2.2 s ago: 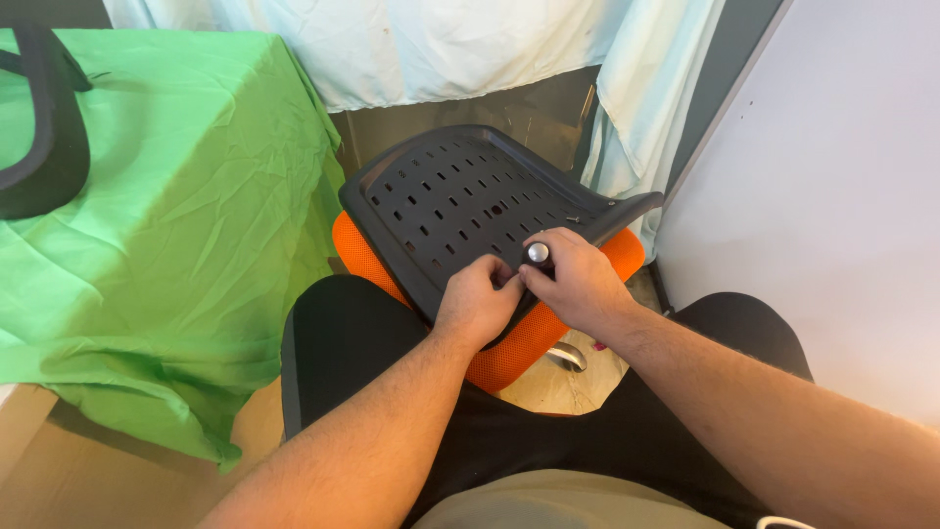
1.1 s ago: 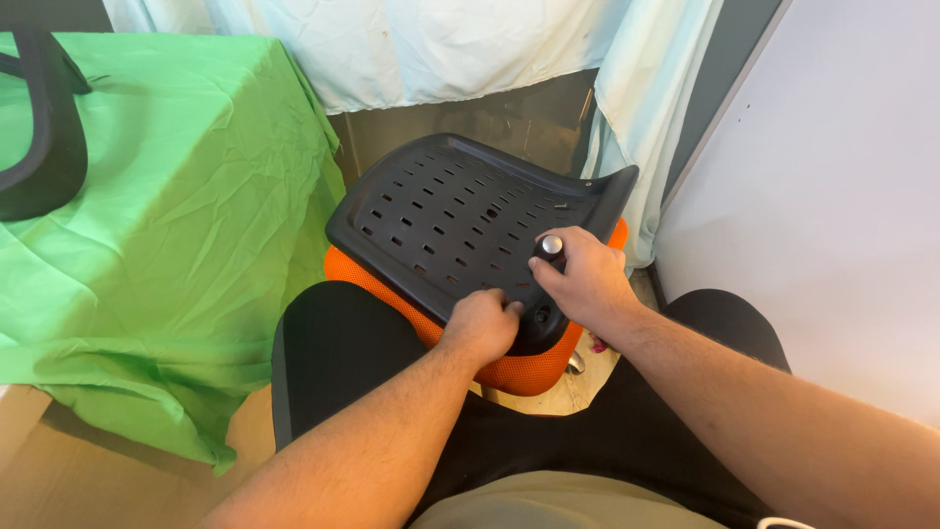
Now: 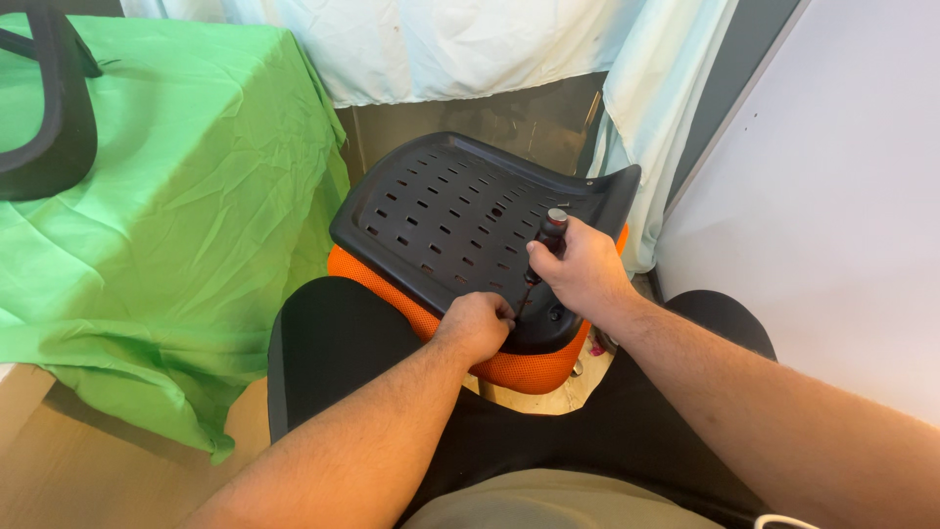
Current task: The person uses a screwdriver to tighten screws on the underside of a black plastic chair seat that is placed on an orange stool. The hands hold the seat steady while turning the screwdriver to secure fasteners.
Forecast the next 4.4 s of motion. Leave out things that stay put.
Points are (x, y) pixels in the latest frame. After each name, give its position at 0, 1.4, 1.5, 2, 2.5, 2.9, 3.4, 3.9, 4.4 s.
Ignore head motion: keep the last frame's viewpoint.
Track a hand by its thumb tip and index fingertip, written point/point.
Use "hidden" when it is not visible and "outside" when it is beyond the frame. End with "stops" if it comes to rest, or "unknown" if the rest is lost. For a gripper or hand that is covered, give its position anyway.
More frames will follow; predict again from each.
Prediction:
left hand: (512, 325)/(512, 320) (498, 320)/(509, 319) (498, 320)/(509, 319) (520, 317)/(522, 316) (522, 320)/(513, 320) (541, 271)/(532, 250) (543, 279)/(530, 262) (532, 272)/(522, 256) (534, 268)/(533, 253)
right hand: (534, 246)/(543, 241) (531, 246)/(539, 244) (532, 247)/(539, 246) (520, 261)/(528, 250) (523, 234)/(530, 230) (538, 244)/(521, 221) (568, 213)/(550, 196) (531, 212)/(523, 203) (537, 218)/(524, 208)

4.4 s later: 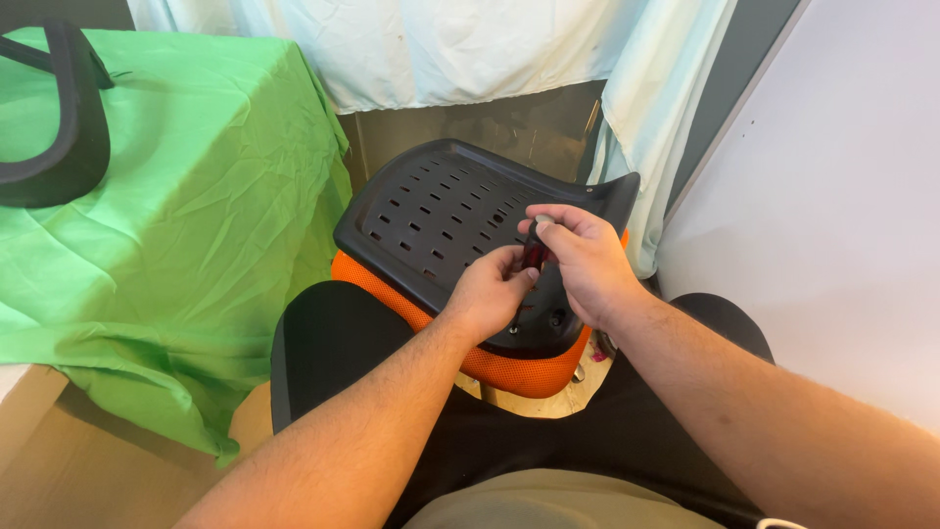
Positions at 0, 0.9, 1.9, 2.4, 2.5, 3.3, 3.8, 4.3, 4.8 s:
screwdriver with dark red handle: (533, 257) (514, 260) (522, 257) (530, 258) (527, 256) (532, 259) stops
left hand: (539, 271)/(538, 257) (535, 278)/(525, 270) (538, 272)/(534, 261) (531, 283)/(523, 267) (530, 279)/(528, 262) (532, 288)/(524, 279) (528, 280)/(532, 270) (525, 321)/(518, 306) (515, 328)/(514, 318)
right hand: (542, 222)/(529, 212) (541, 307)/(541, 305) (536, 226)/(521, 218) (542, 229)/(529, 215) (545, 223)/(532, 194) (539, 227)/(526, 210) (544, 222)/(525, 210) (541, 229)/(529, 203) (550, 227)/(531, 210)

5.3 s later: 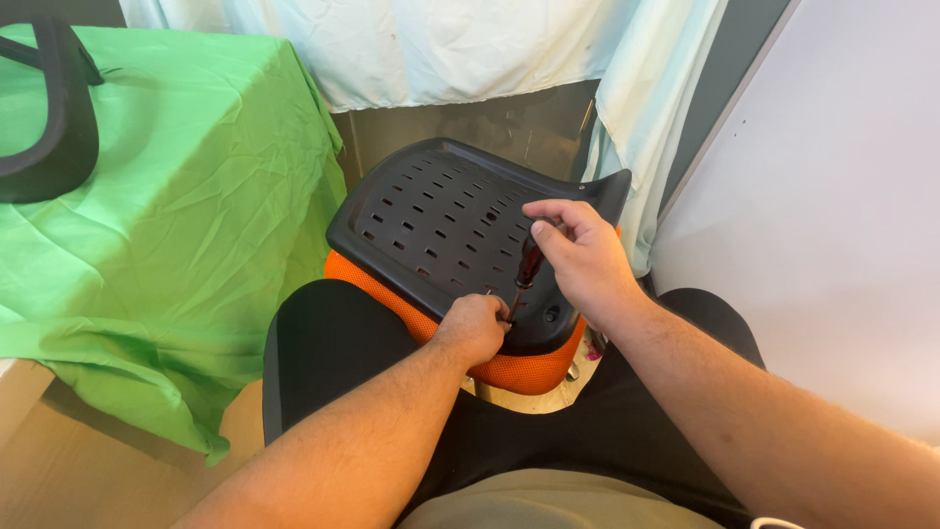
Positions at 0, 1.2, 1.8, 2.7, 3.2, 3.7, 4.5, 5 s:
left hand: (509, 328)/(508, 320) (508, 327)/(508, 320) (508, 330)/(509, 322) (511, 336)/(515, 324) (512, 334)/(510, 325) (515, 331)/(517, 327) (518, 318)/(512, 299) (530, 286)/(522, 268)

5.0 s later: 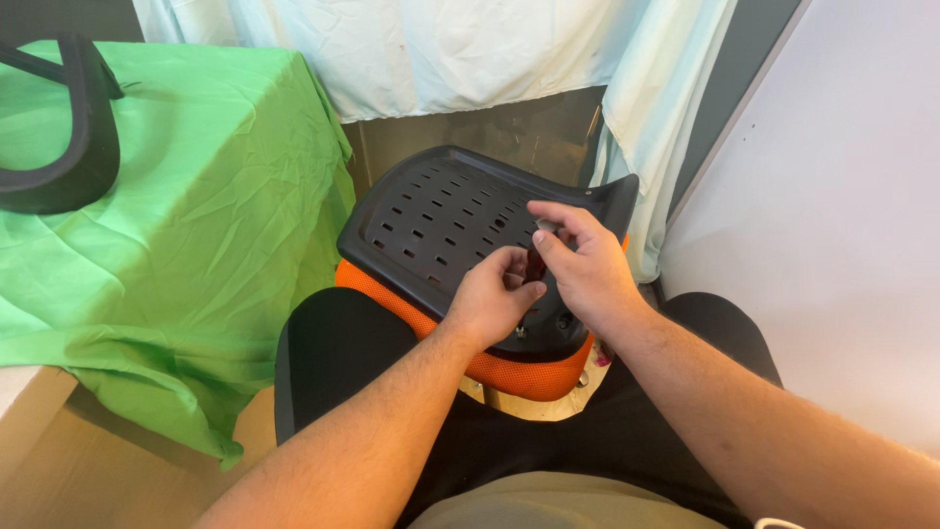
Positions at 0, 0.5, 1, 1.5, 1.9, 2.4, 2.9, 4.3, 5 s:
screwdriver with dark red handle: (535, 264) (538, 262) (548, 264) (548, 264) (545, 260) (544, 270) (543, 281) (549, 263) (548, 270)
left hand: (537, 291)/(529, 273) (535, 284)/(538, 268) (541, 284)/(542, 271) (546, 287)/(538, 273) (545, 285)/(540, 266) (522, 262)/(521, 243) (475, 257)/(471, 244) (543, 312)/(531, 297) (527, 335)/(526, 328)
right hand: (540, 236)/(532, 211) (554, 230)/(534, 211) (562, 227)/(548, 208) (558, 231)/(548, 209) (558, 231)/(549, 206) (550, 235)/(531, 206) (536, 240)/(524, 228) (568, 225)/(549, 195) (558, 241)/(552, 217)

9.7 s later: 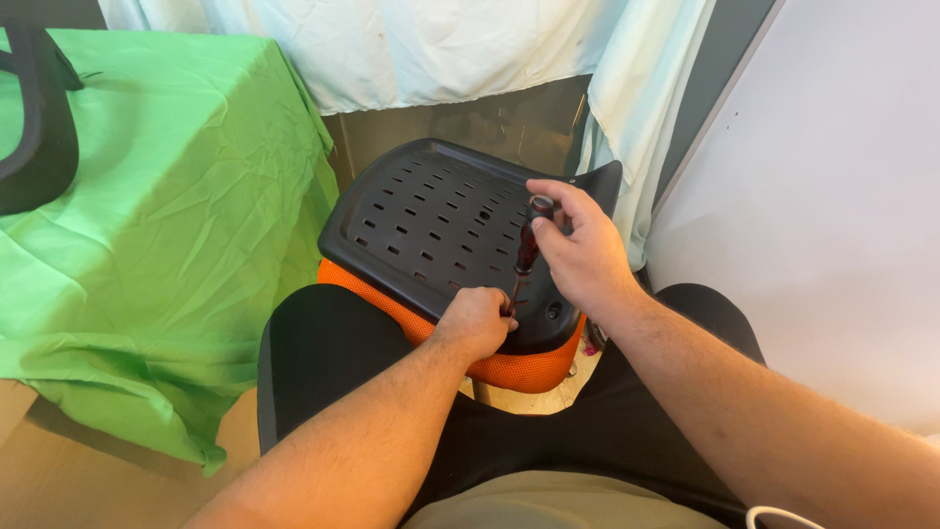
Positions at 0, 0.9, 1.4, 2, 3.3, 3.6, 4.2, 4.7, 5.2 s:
right hand: (539, 225)/(533, 193) (531, 221)/(527, 198) (535, 212)/(524, 184) (541, 214)/(530, 179) (527, 221)/(520, 193) (529, 219)/(523, 192) (535, 214)/(515, 188) (526, 224)/(519, 193) (526, 224)/(521, 201)

